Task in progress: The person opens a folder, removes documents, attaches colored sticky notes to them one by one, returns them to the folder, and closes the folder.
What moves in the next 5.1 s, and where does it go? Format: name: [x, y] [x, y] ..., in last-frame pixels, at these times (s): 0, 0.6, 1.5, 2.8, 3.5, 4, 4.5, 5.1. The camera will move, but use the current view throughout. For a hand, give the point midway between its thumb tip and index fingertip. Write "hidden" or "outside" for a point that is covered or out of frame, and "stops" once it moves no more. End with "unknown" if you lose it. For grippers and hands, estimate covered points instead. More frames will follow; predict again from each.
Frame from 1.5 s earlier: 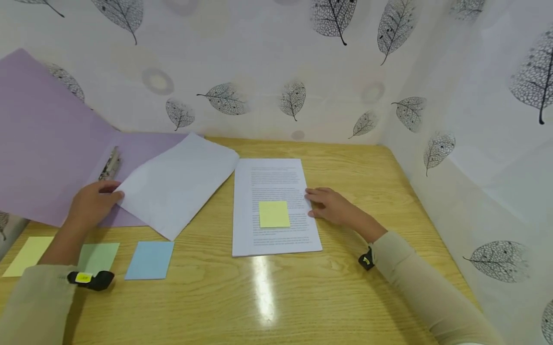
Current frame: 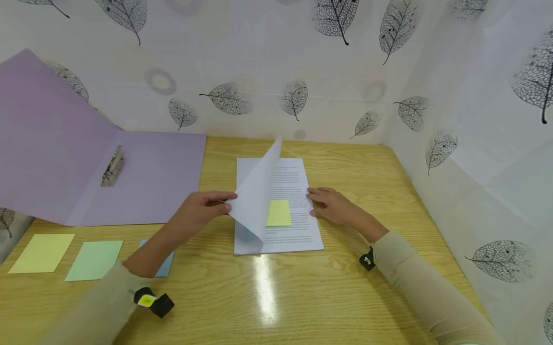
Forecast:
stack of printed pages with sticky notes: [275, 203] [276, 203] [276, 204] [277, 204] [277, 204] [277, 200] [274, 189] [279, 193]
left hand: [234, 203] [282, 223] [254, 204] [237, 185] [243, 186] [242, 184] [238, 175] [238, 180]
right hand: [308, 203] [311, 193] [305, 198] [305, 199] [305, 199] [306, 193] [310, 185] [305, 185]

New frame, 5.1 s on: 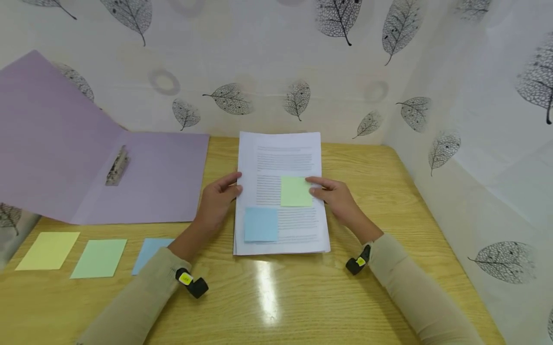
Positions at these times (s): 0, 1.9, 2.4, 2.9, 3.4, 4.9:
purple folder: [97, 168] hidden [95, 167] [119, 173] [164, 176] [220, 193]
stack of printed pages with sticky notes: [281, 193] [297, 190] [296, 190] [300, 190] [299, 184] [290, 201]
right hand: [308, 185] [324, 182] [322, 182] [326, 182] [324, 179] [314, 190]

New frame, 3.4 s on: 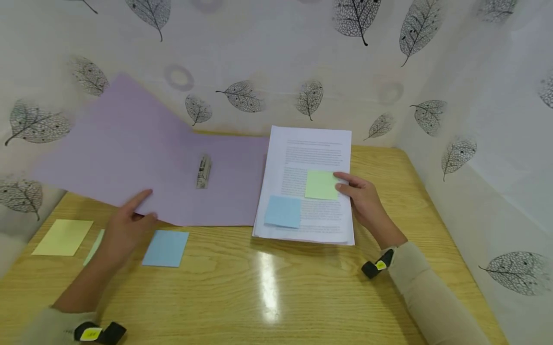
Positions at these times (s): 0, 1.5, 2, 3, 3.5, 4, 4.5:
purple folder: [177, 171] [233, 189] [236, 189] [235, 191] [230, 183] [230, 183] [230, 171]
stack of printed pages with sticky notes: [308, 184] [299, 200] stops
left hand: [152, 200] [218, 226] [219, 226] [220, 226] [248, 217] [263, 169] [249, 178]
right hand: [334, 179] [323, 190] [320, 193] [323, 189] [322, 193] stops

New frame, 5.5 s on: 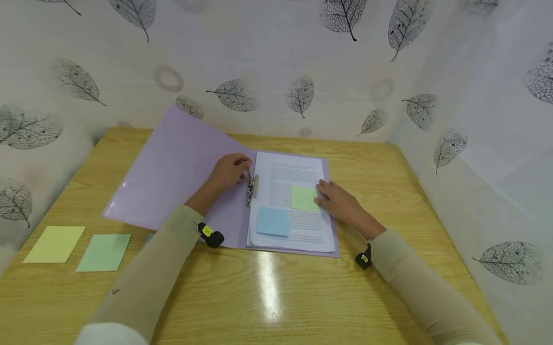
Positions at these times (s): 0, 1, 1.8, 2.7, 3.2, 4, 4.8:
purple folder: [229, 199] [228, 208] [216, 183] [214, 186] [227, 194] [227, 192] [237, 192]
left hand: [251, 163] [248, 184] [249, 195] [248, 194] [200, 180] [117, 189] [183, 183]

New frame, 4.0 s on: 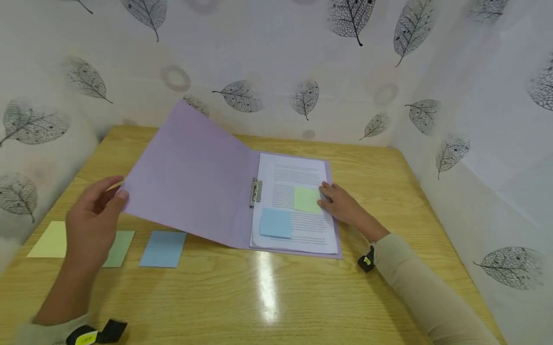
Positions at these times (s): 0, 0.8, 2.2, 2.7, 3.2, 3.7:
purple folder: [232, 192] [243, 192] [308, 191] [302, 195] [287, 202] [279, 209]
left hand: [124, 186] [190, 181] [282, 218] [281, 220] [270, 203] [261, 211]

